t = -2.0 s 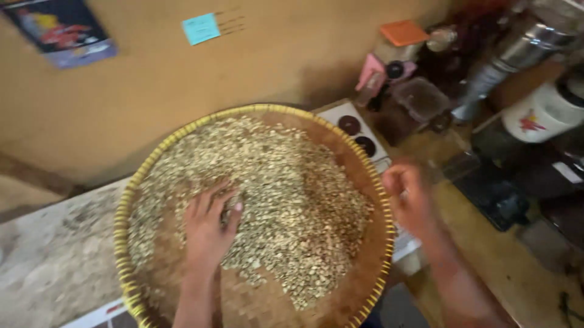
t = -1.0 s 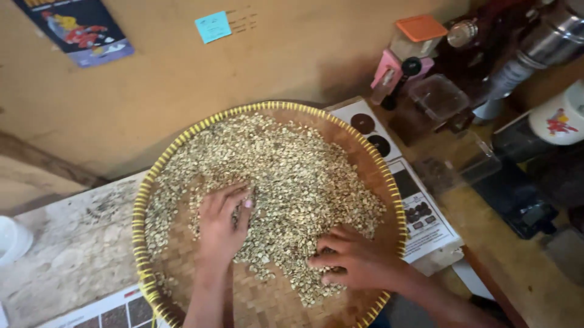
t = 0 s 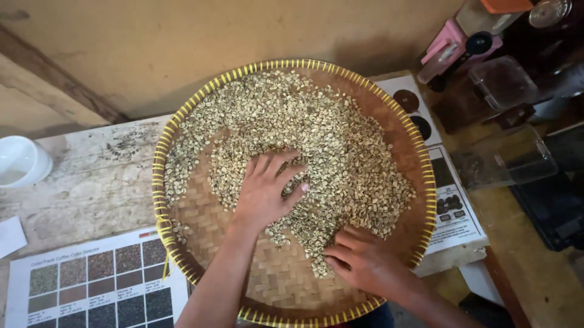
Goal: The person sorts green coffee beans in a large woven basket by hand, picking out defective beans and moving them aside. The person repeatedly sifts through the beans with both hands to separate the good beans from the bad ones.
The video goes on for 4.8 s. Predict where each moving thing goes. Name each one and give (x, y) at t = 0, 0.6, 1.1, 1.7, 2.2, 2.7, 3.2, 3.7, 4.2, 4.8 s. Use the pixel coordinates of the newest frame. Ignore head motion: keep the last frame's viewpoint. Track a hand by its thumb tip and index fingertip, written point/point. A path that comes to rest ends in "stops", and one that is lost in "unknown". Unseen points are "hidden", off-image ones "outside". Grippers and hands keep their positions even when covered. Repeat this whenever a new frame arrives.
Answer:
pile of green coffee beans: (294, 157) (292, 157) (295, 158) (307, 158) (310, 161) (310, 162) (295, 162) (295, 162) (296, 166) (302, 172)
left hand: (308, 183)/(306, 165) (302, 179)/(300, 161) (302, 179)/(300, 163) (300, 177)/(300, 164) (296, 178)/(294, 158) (286, 172)/(286, 157) (270, 163)/(266, 148) (260, 156)/(253, 143) (259, 158)/(255, 145) (296, 172)/(294, 154)
right hand: (325, 257)/(328, 254) (342, 262)/(333, 262) (328, 257)/(331, 260) (371, 231)/(369, 235) outside/(583, 157) (376, 234)/(373, 227) (343, 175)/(341, 157) (318, 234)/(307, 216) (303, 137)/(307, 111) (332, 168)/(324, 160)

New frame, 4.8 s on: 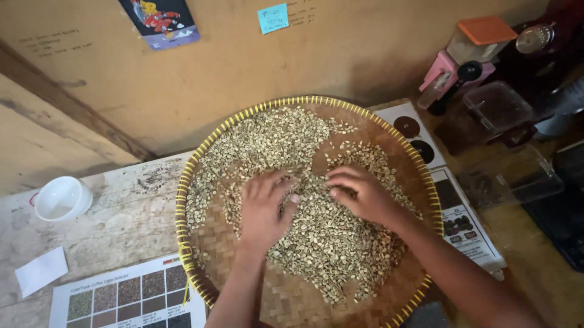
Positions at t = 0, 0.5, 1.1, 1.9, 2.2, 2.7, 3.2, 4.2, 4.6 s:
pile of green coffee beans: (306, 196) (301, 192) (302, 190) (300, 189) (299, 188) (295, 188) stops
left hand: (299, 196)/(296, 179) (275, 202)/(279, 187) (303, 220)/(306, 204) (254, 186)/(245, 176) (260, 190)/(256, 176) (303, 205)/(310, 201) (235, 181)/(235, 171) (206, 179)/(218, 174) (195, 182)/(210, 171)
right hand: (333, 191)/(325, 184) (321, 231)/(315, 224) (342, 227)/(338, 226) (335, 239)/(322, 236) (319, 252)/(308, 249) (324, 242)/(313, 237) (312, 262)/(270, 254) (258, 252)/(245, 251) (270, 246)/(260, 237)

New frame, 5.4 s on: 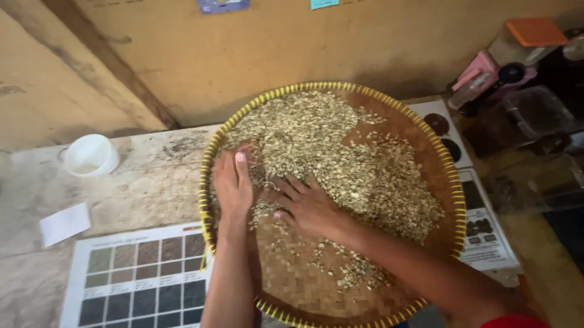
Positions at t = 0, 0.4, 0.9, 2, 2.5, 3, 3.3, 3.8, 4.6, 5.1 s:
left hand: (241, 153)/(245, 151) (304, 175)/(306, 168) (313, 185)/(320, 171) (321, 189)/(333, 183) (305, 170)/(308, 160) (304, 168)/(305, 160) (300, 167)/(302, 161) (364, 216)/(368, 191) (300, 170)/(290, 150) (344, 209)/(343, 201)
right hand: (272, 209)/(268, 194) (326, 225)/(321, 215) (365, 193)/(362, 174) (364, 260)/(354, 250) (369, 252)/(364, 246) (368, 301)/(363, 297) (380, 270)/(372, 264) (376, 267)/(369, 261) (392, 226)/(386, 222) (356, 186)/(351, 187)

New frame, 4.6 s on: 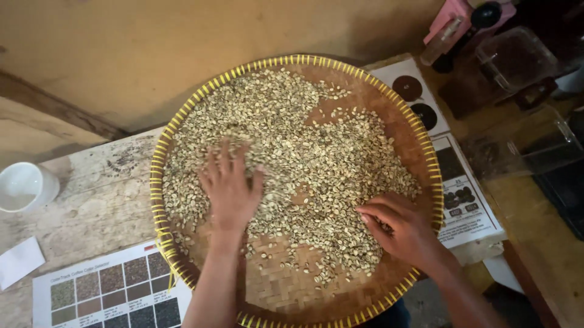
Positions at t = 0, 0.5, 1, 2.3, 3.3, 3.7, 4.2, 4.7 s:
left hand: (260, 165)/(247, 144) (311, 204)/(309, 194) (192, 154)/(186, 144) (163, 153)/(166, 141) (229, 158)/(220, 146) (249, 166)/(243, 146) (228, 158)/(227, 150) (202, 165)/(207, 148)
right hand: (363, 216)/(358, 212) (320, 178)/(316, 178) (234, 166)/(226, 150) (224, 161)/(225, 162) (399, 151)/(394, 144) outside (394, 182)/(384, 166) (280, 204)/(272, 190)

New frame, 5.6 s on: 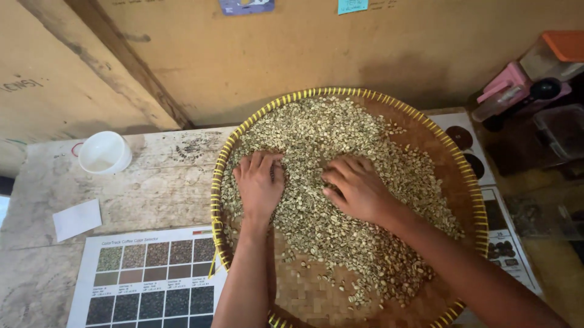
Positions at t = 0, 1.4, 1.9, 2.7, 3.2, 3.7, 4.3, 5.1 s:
pile of green coffee beans: (345, 190) (344, 193) (344, 193) (348, 195) (358, 197) (353, 199) (357, 197) (361, 194)
left hand: (276, 168)/(280, 160) (344, 194)/(341, 174) (285, 164)/(265, 146) (313, 169)/(311, 158) (269, 149)/(269, 150) (260, 151)/(262, 143) (223, 154)/(225, 150) (220, 155)/(216, 145)
right hand: (326, 192)/(326, 177) (395, 201)/(392, 187) (397, 203)/(394, 193) (347, 141)/(354, 114) (292, 194)/(284, 169) (280, 138)/(287, 114) (253, 234)/(254, 214) (261, 263)/(237, 227)

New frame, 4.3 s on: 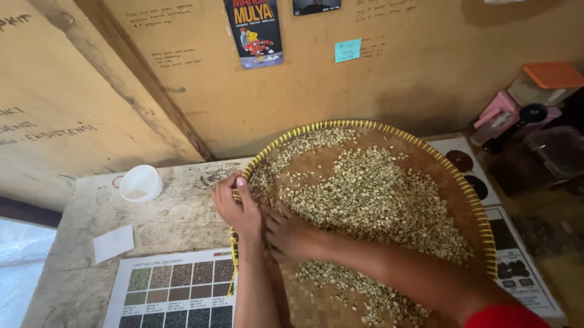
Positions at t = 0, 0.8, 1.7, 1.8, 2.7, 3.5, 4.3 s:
left hand: (240, 180)/(242, 176) (237, 181)/(235, 173) (257, 180)/(256, 172) (255, 181)/(255, 172) (331, 199)/(330, 190) (387, 239)/(388, 218) (377, 235)/(378, 217)
right hand: (267, 254)/(267, 236) (275, 283)/(252, 249) (269, 267)/(270, 242) (266, 260)/(258, 241) (365, 225)/(357, 219) (400, 243)/(400, 228) (377, 271)/(373, 252)

